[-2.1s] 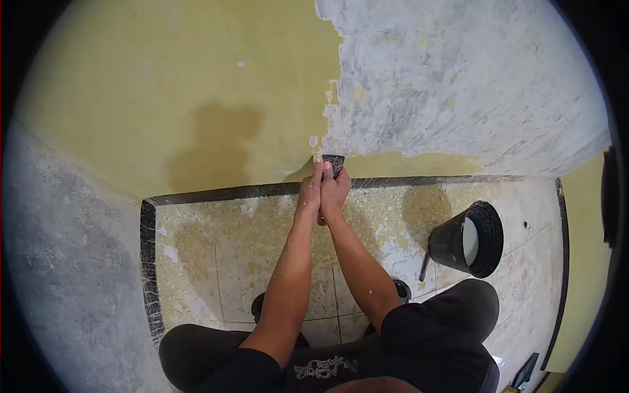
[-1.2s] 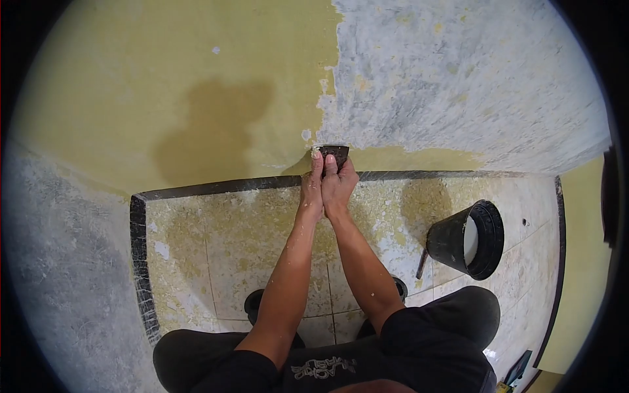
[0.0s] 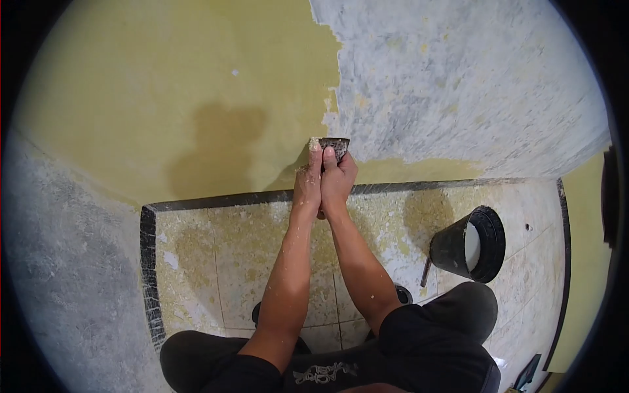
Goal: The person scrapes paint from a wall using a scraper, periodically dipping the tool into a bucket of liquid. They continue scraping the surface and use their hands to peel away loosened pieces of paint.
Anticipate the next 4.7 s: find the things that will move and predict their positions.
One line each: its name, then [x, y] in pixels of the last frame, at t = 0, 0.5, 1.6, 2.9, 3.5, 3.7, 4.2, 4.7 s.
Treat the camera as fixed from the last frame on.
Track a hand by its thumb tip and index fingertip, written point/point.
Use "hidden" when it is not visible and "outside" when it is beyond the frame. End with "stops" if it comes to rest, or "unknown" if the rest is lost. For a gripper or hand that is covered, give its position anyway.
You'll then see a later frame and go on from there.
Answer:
metal paint scraper with brown handle: [332, 152] [331, 167] [332, 149] [365, 175] [365, 174] [364, 168] [362, 163] [361, 176]
left hand: [317, 151]/[328, 167] [315, 162]/[324, 179] [314, 144]/[325, 152] [356, 170]/[359, 183] [356, 170]/[358, 180] [354, 165]/[356, 175] [349, 162]/[354, 173] [351, 174]/[355, 186]
right hand: [328, 149]/[323, 153] [325, 166]/[322, 171] [327, 146]/[323, 148] [363, 172]/[358, 175] [363, 170]/[359, 173] [363, 166]/[359, 169] [362, 160]/[358, 162] [359, 174]/[356, 176]

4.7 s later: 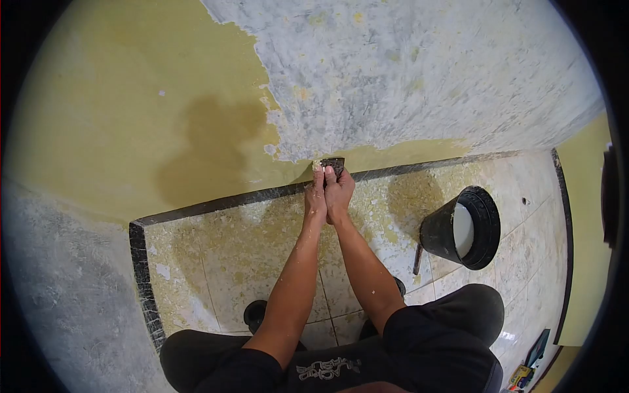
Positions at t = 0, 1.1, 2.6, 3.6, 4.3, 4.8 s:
metal paint scraper with brown handle: [331, 168] [329, 161] [312, 148] [307, 146] [290, 170] [296, 169]
left hand: [320, 167]/[329, 179] [317, 159]/[323, 170] [296, 154]/[312, 160] [285, 149]/[304, 166] [273, 169]/[286, 180] [279, 166]/[289, 177]
right hand: [328, 167]/[326, 169] [325, 160]/[323, 163] [308, 154]/[308, 158] [302, 150]/[302, 157] [286, 168]/[284, 174] [292, 167]/[289, 171]

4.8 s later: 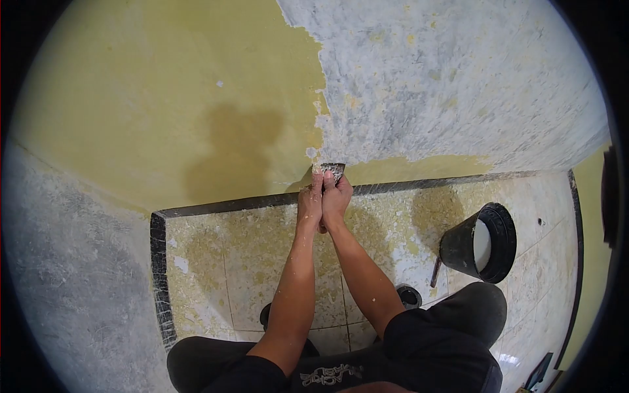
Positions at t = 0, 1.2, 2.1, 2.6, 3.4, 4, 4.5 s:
metal paint scraper with brown handle: [331, 174] [332, 161] [395, 168] [403, 149] [429, 168] [438, 159] [442, 161]
left hand: [316, 170]/[322, 181] [315, 159]/[333, 169] [387, 165]/[388, 181] [391, 145]/[397, 153] [427, 163]/[416, 178] [432, 157]/[429, 169] [439, 157]/[431, 172]
right hand: [328, 172]/[324, 175] [329, 160]/[328, 163] [394, 167]/[390, 168] [404, 147]/[399, 151] [430, 165]/[424, 166] [438, 158]/[433, 160] [442, 159]/[437, 162]

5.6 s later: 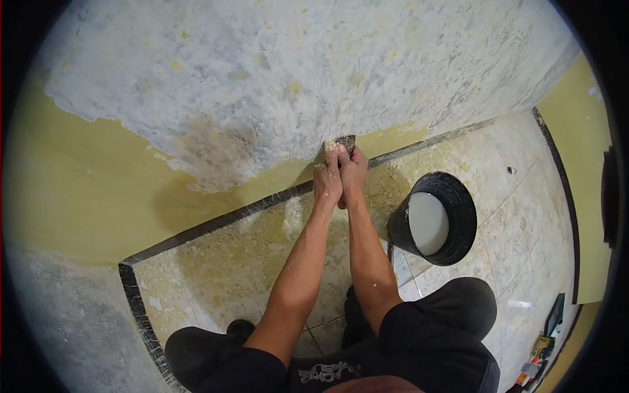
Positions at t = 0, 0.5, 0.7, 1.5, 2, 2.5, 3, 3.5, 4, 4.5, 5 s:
metal paint scraper with brown handle: [341, 149] [341, 145] [338, 152] [338, 148] [335, 154] [339, 150] [343, 147] [360, 132] [329, 152] [320, 158] [319, 150]
left hand: [332, 148]/[338, 169] [331, 144]/[339, 154] [332, 148]/[331, 163] [328, 150]/[338, 161] [328, 147]/[333, 159] [333, 148]/[341, 161] [334, 143]/[339, 163] [352, 130]/[357, 149] [320, 149]/[321, 164] [311, 155]/[318, 171] [304, 151]/[322, 161]
right hand: [339, 151]/[336, 155] [341, 143]/[337, 149] [337, 147]/[334, 152] [336, 150]/[336, 154] [336, 151]/[333, 155] [340, 148]/[336, 153] [342, 144]/[339, 149] [359, 130]/[353, 136] [328, 148]/[324, 154] [318, 154]/[317, 159] [316, 149]/[315, 155]

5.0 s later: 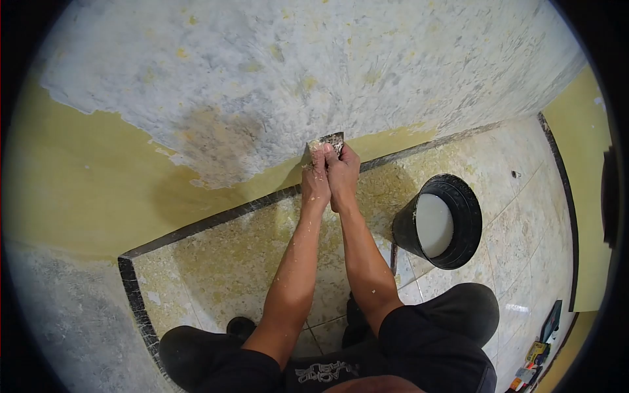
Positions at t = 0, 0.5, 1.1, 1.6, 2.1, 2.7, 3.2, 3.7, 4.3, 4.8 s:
metal paint scraper with brown handle: [328, 147] [311, 156] [309, 165] [305, 163] [302, 154] [312, 167] [309, 159] [306, 169] [304, 171] [294, 157]
left hand: [313, 149]/[330, 159] [297, 156]/[315, 170] [298, 165]/[312, 175] [291, 160]/[304, 176] [287, 154]/[300, 166] [303, 166]/[316, 178] [296, 156]/[308, 168] [295, 165]/[306, 180] [293, 173]/[308, 189] [279, 161]/[299, 172]
right hand: [326, 147]/[324, 152] [307, 156]/[305, 159] [308, 165]/[305, 170] [301, 162]/[298, 165] [297, 154]/[298, 160] [311, 166]/[308, 171] [306, 158]/[304, 162] [303, 167]/[303, 168] [302, 176]/[302, 177] [288, 158]/[287, 162]

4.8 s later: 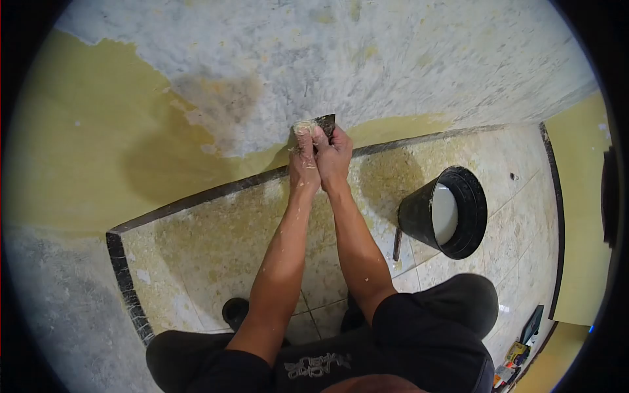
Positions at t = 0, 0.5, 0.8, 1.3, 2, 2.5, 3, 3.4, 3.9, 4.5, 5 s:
metal paint scraper with brown handle: [318, 130] [319, 145] [313, 127] [317, 137] [318, 137] [298, 134] [315, 110] [322, 126] [333, 130] [336, 125] [342, 122]
left hand: [302, 132]/[318, 146] [310, 142]/[320, 155] [292, 126]/[309, 134] [303, 138]/[315, 155] [303, 131]/[316, 147] [279, 133]/[299, 152] [294, 108]/[309, 126] [304, 125]/[316, 136] [321, 129]/[326, 145] [322, 121]/[331, 128] [326, 121]/[340, 135]
right hand: [315, 129]/[312, 134] [318, 145]/[315, 148] [310, 127]/[306, 130] [315, 141]/[312, 145] [316, 134]/[312, 132] [295, 134]/[291, 140] [314, 110]/[309, 116] [329, 125]/[318, 121] [339, 127]/[330, 123] [341, 120]/[330, 117] [347, 121]/[337, 119]

